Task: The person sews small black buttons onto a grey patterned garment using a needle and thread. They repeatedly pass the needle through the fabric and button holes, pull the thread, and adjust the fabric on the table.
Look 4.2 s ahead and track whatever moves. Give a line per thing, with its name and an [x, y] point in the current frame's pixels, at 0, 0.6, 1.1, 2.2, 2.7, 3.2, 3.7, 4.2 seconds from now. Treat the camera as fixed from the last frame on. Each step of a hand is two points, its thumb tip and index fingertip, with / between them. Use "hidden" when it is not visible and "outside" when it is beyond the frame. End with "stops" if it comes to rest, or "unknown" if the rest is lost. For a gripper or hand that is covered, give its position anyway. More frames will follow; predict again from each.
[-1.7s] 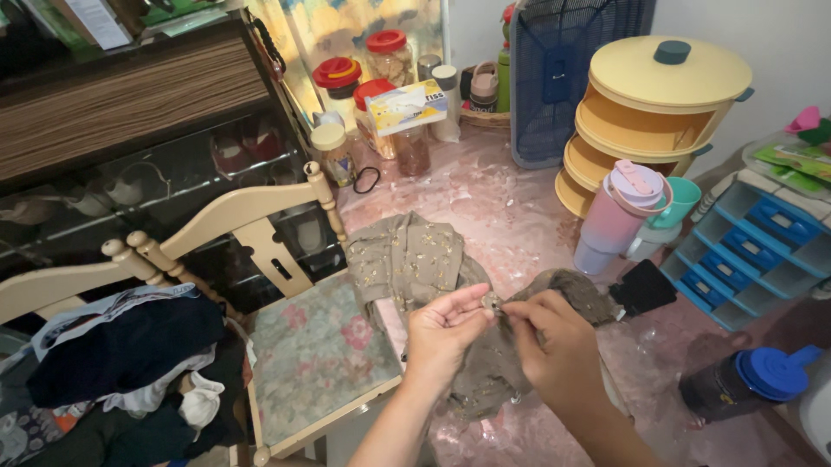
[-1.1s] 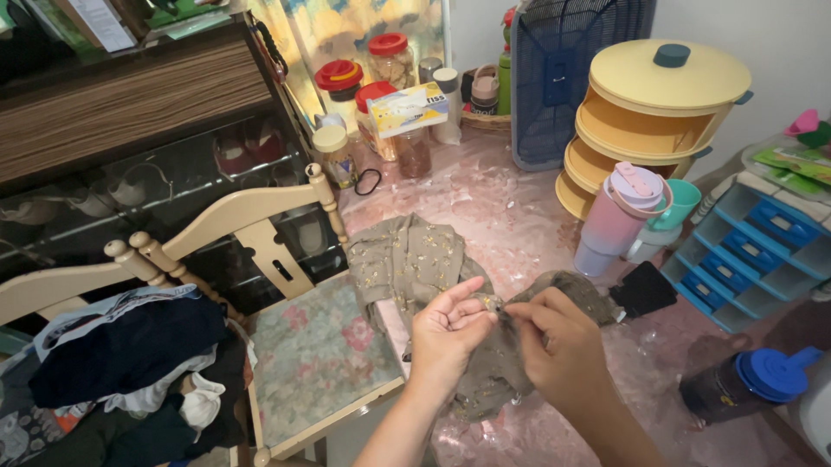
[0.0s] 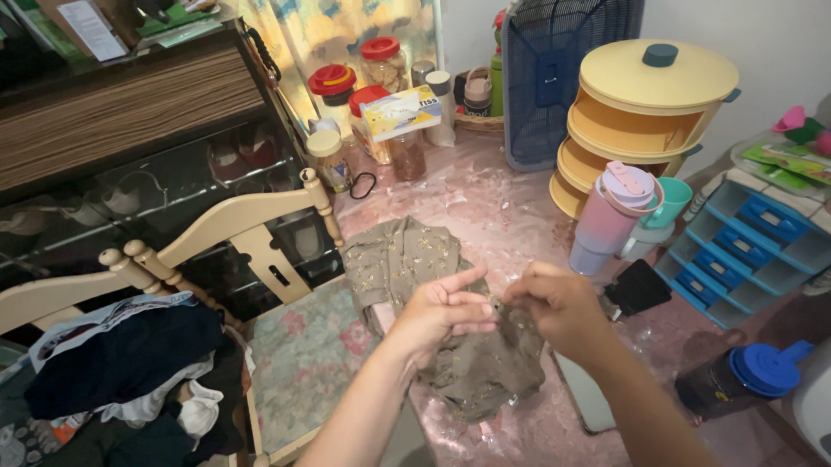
sewing needle with black thread: [503, 301] [505, 297] [507, 290] [510, 286] [482, 287] [600, 233] [778, 183] [497, 300]
left hand: [484, 307]/[485, 269] [487, 299]/[481, 258] [488, 298]/[481, 259] [497, 300]/[484, 258] [477, 293]/[485, 289] [453, 309]/[452, 294] [430, 320]/[426, 300] [463, 303]/[463, 285]
right hand: [519, 303]/[510, 296] [514, 302]/[509, 296] [521, 293]/[515, 288] [514, 299]/[507, 282] [499, 282]/[488, 280] [614, 218]/[614, 211] [806, 179]/[762, 194] [505, 299]/[503, 289]

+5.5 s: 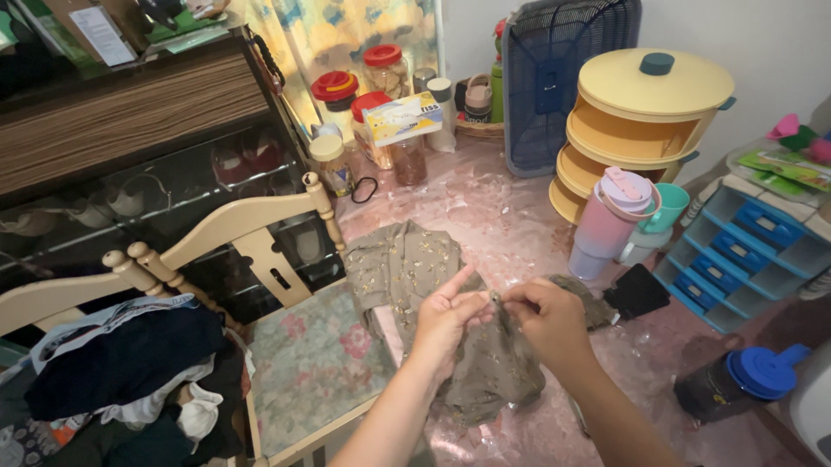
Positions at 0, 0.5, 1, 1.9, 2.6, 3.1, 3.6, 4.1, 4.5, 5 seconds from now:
sewing needle with black thread: [501, 300] [503, 297] [494, 303] [761, 107] [494, 288] stops
left hand: [482, 296]/[472, 267] [487, 299]/[471, 274] [490, 318]/[477, 278] [435, 320]/[422, 299] [478, 294]/[470, 272] [481, 296]/[471, 276] [483, 301]/[470, 274] [485, 299]/[472, 268] [485, 298]/[474, 267] [483, 297]/[485, 279]
right hand: [512, 305]/[507, 296] [508, 304]/[511, 292] [495, 303]/[496, 295] [791, 106]/[771, 105] [510, 288]/[499, 282] [517, 293]/[498, 286] [513, 294]/[504, 287] [530, 297]/[510, 293] [518, 294]/[506, 290] [508, 300]/[497, 290]

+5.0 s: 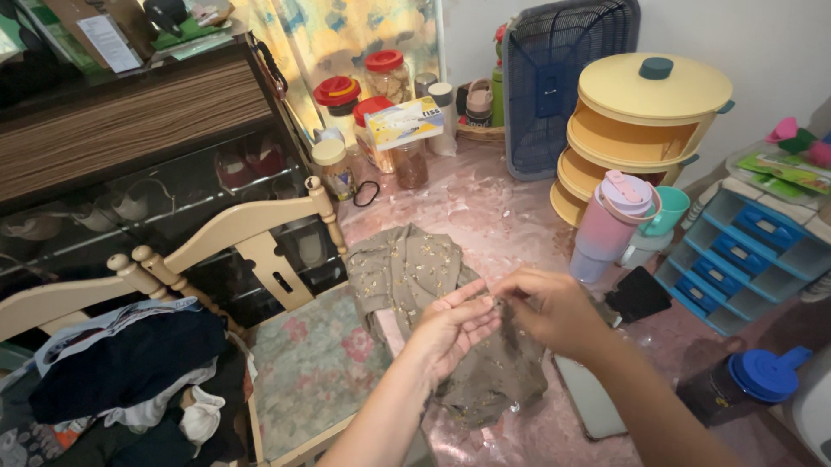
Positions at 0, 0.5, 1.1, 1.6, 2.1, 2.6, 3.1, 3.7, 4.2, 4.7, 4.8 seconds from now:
sewing needle with black thread: [497, 296] [470, 319] [545, 299] [604, 283] [550, 378] hidden hidden hidden hidden hidden hidden
small metal thread cutter: hidden hidden hidden hidden hidden hidden hidden [533, 446] [524, 359] [496, 314] [495, 309]
left hand: [484, 301]/[486, 283] [466, 297]/[459, 286] [425, 295]/[413, 289] [430, 289]/[429, 278] [438, 308]/[438, 296] [447, 328]/[449, 314] [461, 329]/[464, 318] [458, 327]/[463, 316] [465, 313]/[471, 301] [460, 303]/[467, 288] [461, 304]/[468, 287]
right hand: [509, 304]/[498, 294] [486, 333]/[482, 325] [814, 280]/[798, 260] [623, 294]/[617, 280] [564, 383]/[553, 378] [545, 417]/[540, 410] [517, 417]/[519, 403] [530, 449]/[537, 445] [531, 362]/[531, 359] [503, 326]/[502, 302] [502, 318]/[499, 294]

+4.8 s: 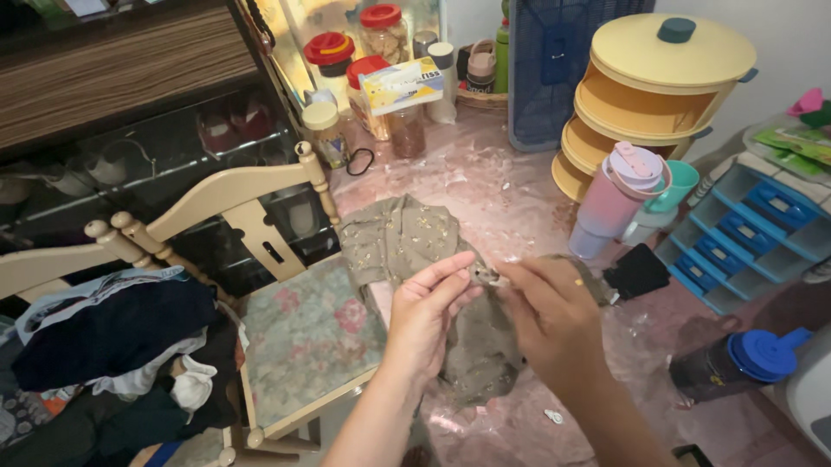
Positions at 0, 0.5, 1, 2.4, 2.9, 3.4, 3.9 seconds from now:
small metal thread cutter: [499, 280] [491, 266] [494, 270] [504, 270] [495, 297] [679, 367] [551, 364]
left hand: [461, 274]/[468, 257] [471, 276]/[472, 253] [481, 282]/[478, 253] [486, 283]/[481, 252] [473, 271]/[466, 244] [452, 261]/[446, 246] [454, 262]/[451, 252]
right hand: [506, 290]/[503, 264] [508, 281]/[498, 257] [506, 282]/[497, 257] [513, 280]/[515, 258] [491, 305]/[496, 297] [656, 373]/[665, 366] [539, 361]/[549, 368]

